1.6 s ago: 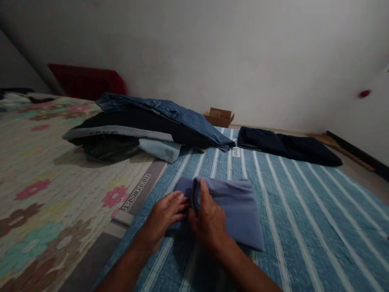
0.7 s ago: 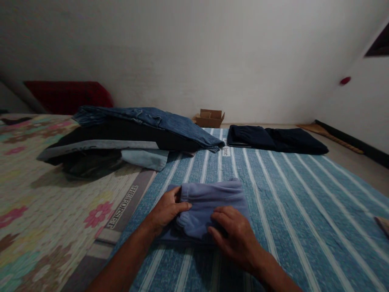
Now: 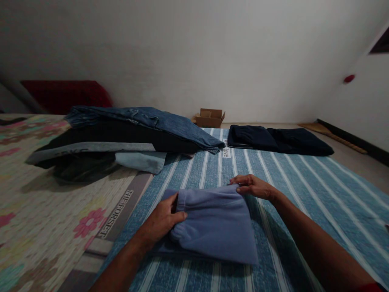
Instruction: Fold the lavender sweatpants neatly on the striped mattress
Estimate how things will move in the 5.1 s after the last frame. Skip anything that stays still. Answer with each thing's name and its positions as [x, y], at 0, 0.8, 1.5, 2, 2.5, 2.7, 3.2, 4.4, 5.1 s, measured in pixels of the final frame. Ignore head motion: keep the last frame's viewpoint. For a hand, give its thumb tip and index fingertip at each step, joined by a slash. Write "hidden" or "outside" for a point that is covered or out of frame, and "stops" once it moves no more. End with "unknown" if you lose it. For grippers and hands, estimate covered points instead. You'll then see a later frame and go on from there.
lavender sweatpants: [210, 224] [203, 224] [210, 227] [253, 228] [246, 226] [241, 228] [233, 237] [206, 234] [200, 234]
left hand: [188, 215]/[194, 196] [191, 211]/[189, 189] [166, 224]/[159, 213] [169, 222]/[157, 209] [169, 221]/[160, 210] [169, 223]/[161, 212] [142, 250]/[140, 257] [155, 253]/[166, 268] [153, 253]/[156, 276]
right hand: [238, 191]/[233, 191] [210, 219]/[212, 206] [221, 213]/[223, 205] unknown

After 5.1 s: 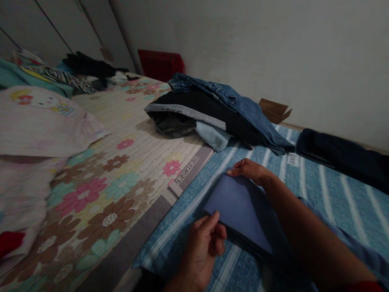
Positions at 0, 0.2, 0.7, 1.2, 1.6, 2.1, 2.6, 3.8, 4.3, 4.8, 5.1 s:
lavender sweatpants: [266, 221] [263, 220] [282, 230] [298, 240] [295, 231] [301, 237] [292, 236] [328, 242] [312, 234] [280, 217] [273, 216]
left hand: [222, 212]/[219, 229] [218, 210]/[213, 225] [213, 212]/[209, 223] [255, 220]/[251, 195] [269, 232]/[268, 204] [290, 241]/[287, 212] [314, 241]/[311, 208] [297, 242]/[318, 207] unknown
right hand: [226, 173]/[234, 177] [223, 173]/[232, 176] [226, 174]/[237, 179] [278, 203]/[280, 198] [292, 245]/[292, 242] outside outside outside [332, 211]/[361, 185] [255, 193]/[269, 170] [231, 203]/[246, 178]

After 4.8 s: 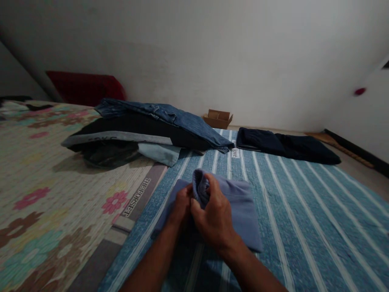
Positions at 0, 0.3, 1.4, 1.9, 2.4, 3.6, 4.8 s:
lavender sweatpants: [222, 208] [220, 210] [213, 207] [209, 207] [211, 208] [212, 213] [209, 208]
left hand: [201, 187]/[204, 187] [193, 182]/[194, 185] [197, 183]/[185, 169] [187, 196]/[176, 184] [214, 194]/[216, 189] [206, 206]/[207, 185] [210, 214]/[205, 187]
right hand: [196, 197]/[204, 173] [185, 216]/[193, 186] [200, 243]/[200, 209] [203, 228]/[197, 211] [200, 228]/[198, 208] [228, 180]/[231, 186] [223, 179]/[231, 186]

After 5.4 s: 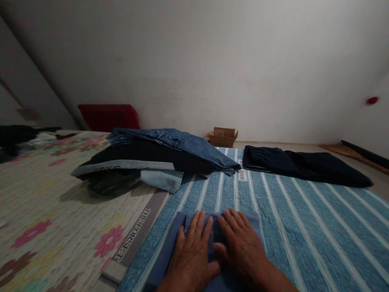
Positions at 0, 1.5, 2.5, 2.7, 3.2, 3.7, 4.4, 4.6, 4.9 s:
left hand: [219, 259]/[212, 221] [215, 270]/[207, 222] [207, 269]/[207, 224] [207, 271]/[206, 224] [202, 278]/[206, 224] [206, 287]/[205, 223] outside/[205, 223] stops

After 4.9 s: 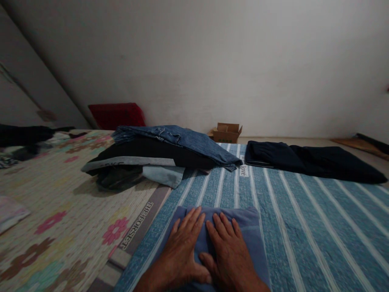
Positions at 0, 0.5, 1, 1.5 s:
left hand: [205, 281]/[204, 216] [197, 268]/[203, 215] [199, 264]/[202, 215] [192, 229]/[198, 215]

